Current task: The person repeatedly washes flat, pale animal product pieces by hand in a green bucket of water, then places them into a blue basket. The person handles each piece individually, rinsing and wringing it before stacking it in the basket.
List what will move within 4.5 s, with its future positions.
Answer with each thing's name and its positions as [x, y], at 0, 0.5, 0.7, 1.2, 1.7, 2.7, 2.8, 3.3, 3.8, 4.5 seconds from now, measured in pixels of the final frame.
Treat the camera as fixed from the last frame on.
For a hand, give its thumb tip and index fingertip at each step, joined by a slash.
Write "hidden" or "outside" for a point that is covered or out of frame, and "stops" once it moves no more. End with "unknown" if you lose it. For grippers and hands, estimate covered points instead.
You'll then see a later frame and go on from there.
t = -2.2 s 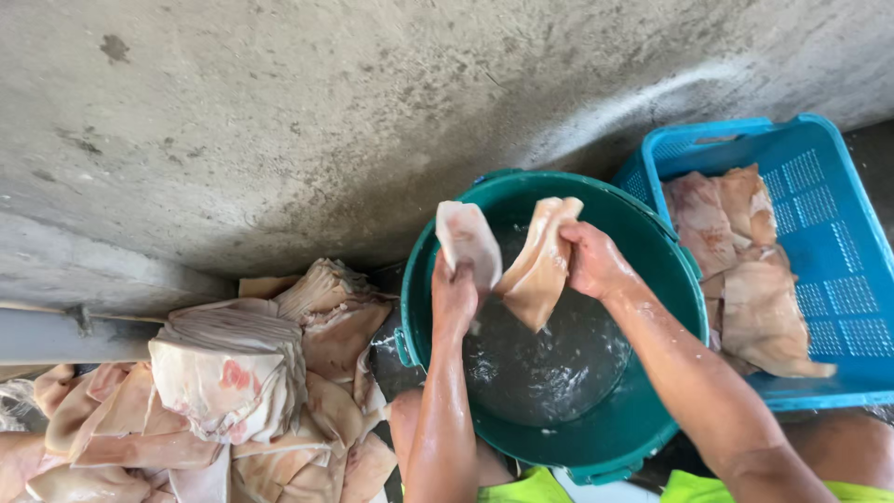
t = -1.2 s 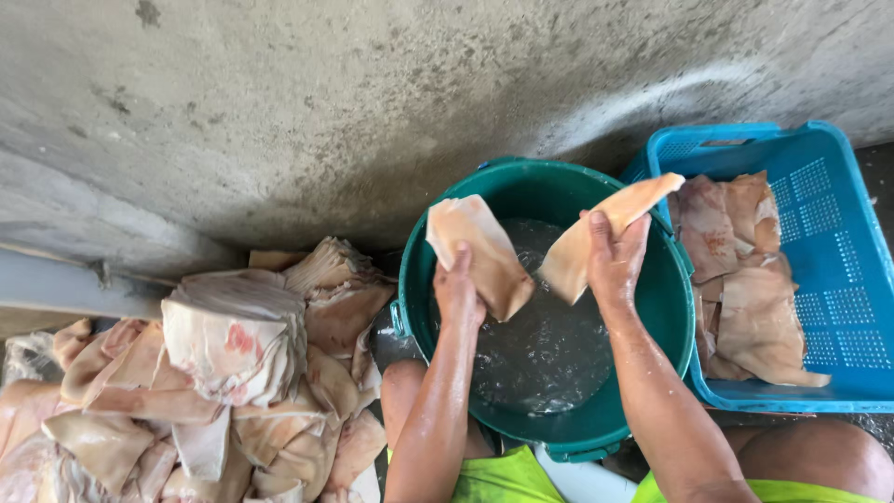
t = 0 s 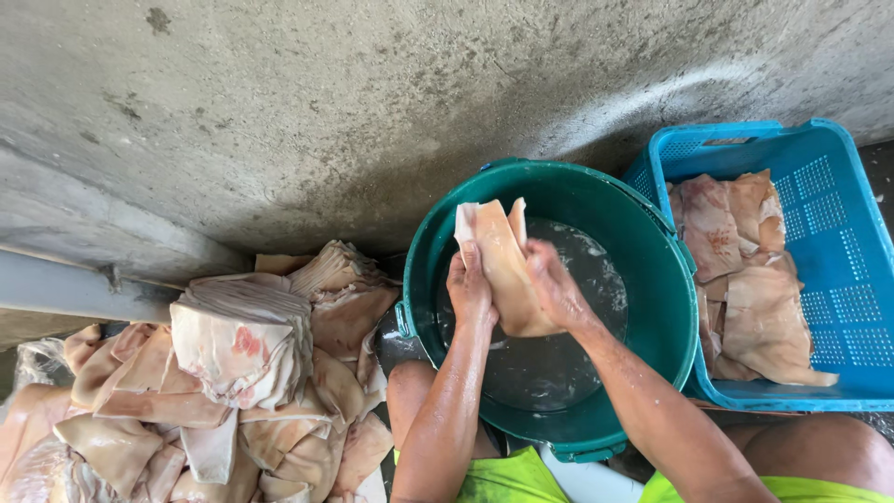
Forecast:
pale pork skin piece: [471, 231] [498, 239] [533, 264] [512, 250] [562, 333] [524, 324] [532, 348] [530, 246] [613, 227] [840, 239]
long tan pork skin piece: [514, 272] [572, 320] [552, 345] [554, 282] [550, 341] [549, 347] [562, 362] [579, 238] [676, 232] outside
left hand: [468, 246]/[481, 244] [484, 249]/[485, 248] [515, 268]/[511, 265] [504, 263]/[504, 256] [555, 328]/[554, 322] [530, 334]/[504, 322] [533, 323]/[504, 310] [552, 264]/[547, 232] [608, 267]/[605, 246] [828, 245]/[814, 236]
right hand: [528, 260]/[519, 244] [555, 317]/[573, 311] [545, 312]/[553, 318] [548, 264]/[537, 263] [548, 307]/[534, 319] [549, 337]/[555, 335] [545, 328]/[550, 316] [583, 275]/[592, 243] [655, 286]/[671, 238] [856, 283]/[884, 237]

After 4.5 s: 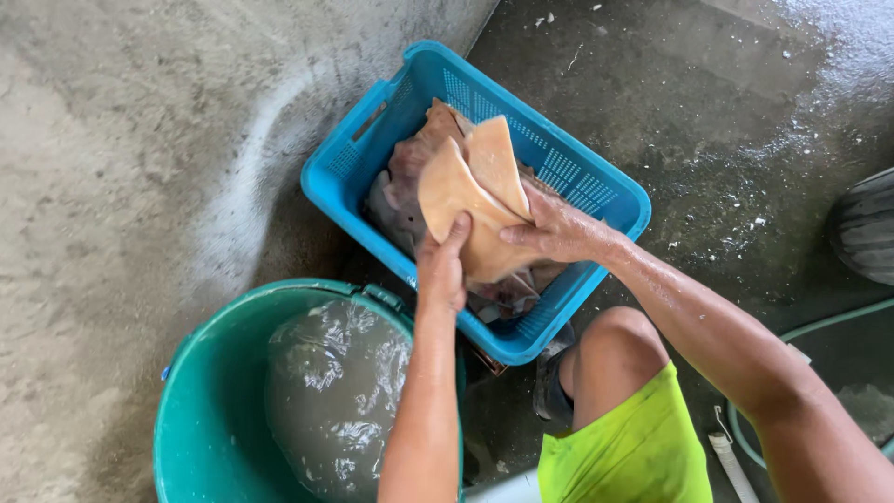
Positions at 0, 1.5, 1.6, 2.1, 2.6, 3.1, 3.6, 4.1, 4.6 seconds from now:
pale pork skin piece: [461, 210] [501, 267] stops
long tan pork skin piece: [496, 168] [534, 236] stops
small pale pork skin piece: hidden hidden hidden hidden hidden [316, 397] [202, 439] [231, 456] [245, 431]
pinkish pork skin piece: hidden hidden hidden hidden hidden hidden hidden [343, 387] [272, 463]
left hand: [463, 215]/[460, 201] [304, 412]/[267, 381] [302, 431]/[270, 401] [317, 446]/[290, 408] [297, 445]/[260, 413] [306, 464]/[235, 417] [213, 463]/[200, 455] [252, 451]/[219, 434] [212, 476]/[158, 466]
right hand: [499, 240]/[488, 178] [321, 381]/[292, 340] [319, 385]/[300, 333] [374, 372]/[364, 332] [409, 372]/[404, 346] [321, 412]/[326, 399] [379, 396]/[388, 367] [302, 361]/[310, 365] [280, 415]/[262, 378]

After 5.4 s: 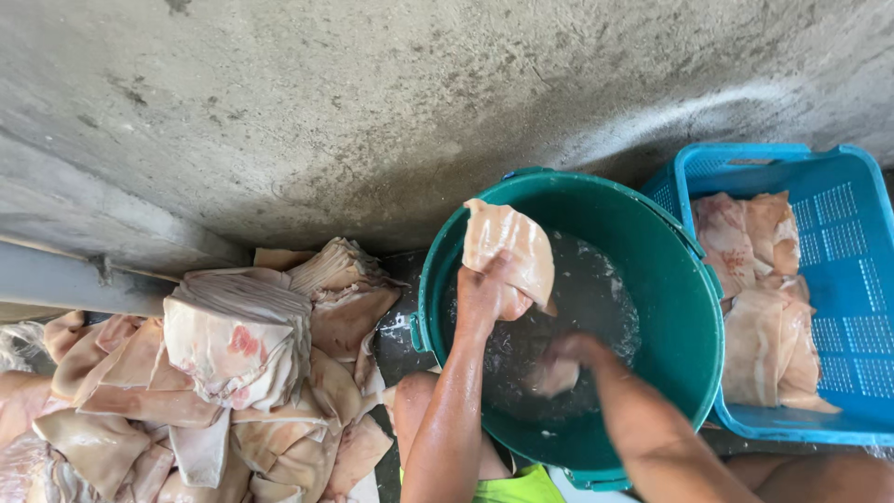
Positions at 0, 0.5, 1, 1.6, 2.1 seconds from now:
small pale pork skin piece: [508, 251] [505, 258] [502, 283] [489, 297] [503, 323]
pinkish pork skin piece: [511, 293] [509, 301] [505, 318] [501, 326] [513, 341]
broad pale pork skin piece: [555, 373] [588, 257] [544, 306] [531, 302] [546, 333]
left hand: [505, 254]/[502, 242] [498, 258]/[501, 254] [508, 285]/[501, 280] [488, 289]/[496, 295] [509, 307]/[494, 315]
right hand: [546, 365]/[544, 361] [613, 257]/[595, 234] [546, 300]/[532, 289] [538, 296]/[526, 292] [537, 328]/[538, 296]

